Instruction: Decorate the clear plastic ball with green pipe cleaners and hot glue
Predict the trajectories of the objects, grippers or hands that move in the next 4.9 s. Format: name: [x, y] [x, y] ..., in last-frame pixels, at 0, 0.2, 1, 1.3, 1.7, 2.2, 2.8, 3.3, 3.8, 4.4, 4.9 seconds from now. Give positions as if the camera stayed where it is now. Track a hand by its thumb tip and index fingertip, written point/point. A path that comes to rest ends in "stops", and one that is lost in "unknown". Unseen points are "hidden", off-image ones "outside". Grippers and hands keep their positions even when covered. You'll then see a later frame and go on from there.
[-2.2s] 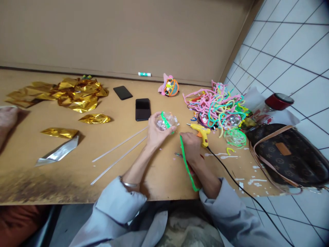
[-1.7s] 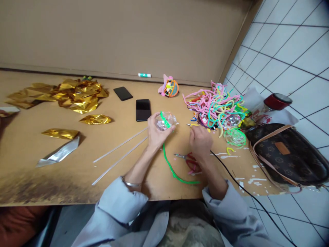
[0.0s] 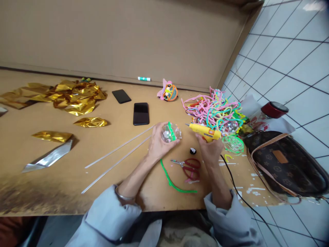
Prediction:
yellow hot glue gun: [205, 131] [204, 132] [198, 132] stops
left hand: [178, 141]/[169, 124] [179, 141]/[169, 124] [179, 143]/[171, 126] [180, 143]/[173, 126] [179, 144]/[173, 127] stops
right hand: [197, 133]/[206, 134] [199, 135]/[203, 135] [198, 136]/[199, 135] stops

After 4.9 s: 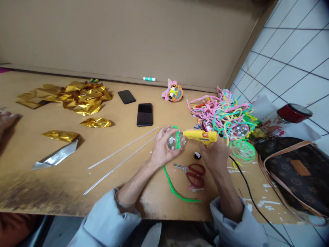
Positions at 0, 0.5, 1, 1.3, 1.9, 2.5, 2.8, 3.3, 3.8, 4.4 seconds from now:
clear plastic ball: [176, 140] [176, 140] [176, 140] [176, 140] [176, 140] [176, 141] [176, 140] [170, 134] [161, 127] [166, 129]
green pipe cleaner: [169, 182] [169, 183] [169, 182] [169, 183] [169, 182] [169, 182] [169, 182] [169, 182] [164, 171] [157, 180]
yellow hot glue gun: [202, 136] [202, 137] [203, 136] [203, 137] [204, 136] [204, 136] [206, 134] [209, 131] [206, 135] [210, 137]
left hand: [180, 149]/[178, 132] [180, 149]/[179, 132] [180, 149]/[179, 132] [180, 149]/[180, 133] [180, 150]/[180, 133] [180, 149]/[180, 132] [181, 149]/[179, 132] [177, 141]/[170, 125] [169, 133]/[158, 116] [173, 136]/[164, 119]
right hand: [205, 142]/[205, 138] [205, 143]/[206, 138] [206, 142]/[208, 136] [206, 142]/[208, 136] [206, 143]/[208, 136] [207, 143]/[208, 136] [206, 140]/[207, 139] [206, 135]/[209, 136] [209, 139]/[212, 136] [165, 157]/[163, 158]

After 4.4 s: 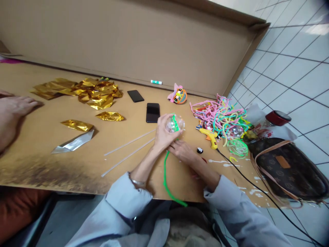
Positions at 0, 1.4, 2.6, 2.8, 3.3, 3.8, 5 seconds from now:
clear plastic ball: [175, 125] [186, 137] stops
green pipe cleaner: [165, 169] [202, 168] [197, 168] stops
left hand: [180, 131]/[174, 116] [190, 146]/[188, 132] stops
right hand: [170, 151]/[169, 152] [196, 146]/[192, 137] [193, 150]/[188, 150] stops

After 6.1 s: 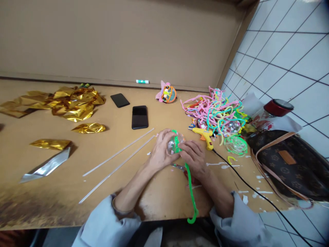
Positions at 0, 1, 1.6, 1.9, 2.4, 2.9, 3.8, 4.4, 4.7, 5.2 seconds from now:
green pipe cleaner: [190, 179] [192, 179] [191, 179] [188, 180] [192, 179] [193, 179] [197, 177] stops
right hand: [182, 154]/[177, 157] [184, 154]/[178, 155] [182, 153]/[177, 153] [180, 154]/[177, 154] [180, 153]/[177, 154] [181, 152]/[178, 154] [181, 149]/[178, 149] stops

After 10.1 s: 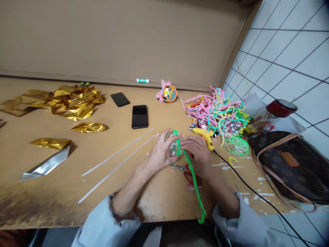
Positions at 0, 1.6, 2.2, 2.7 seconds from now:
green pipe cleaner: [194, 179] [200, 174] [204, 172] [205, 170]

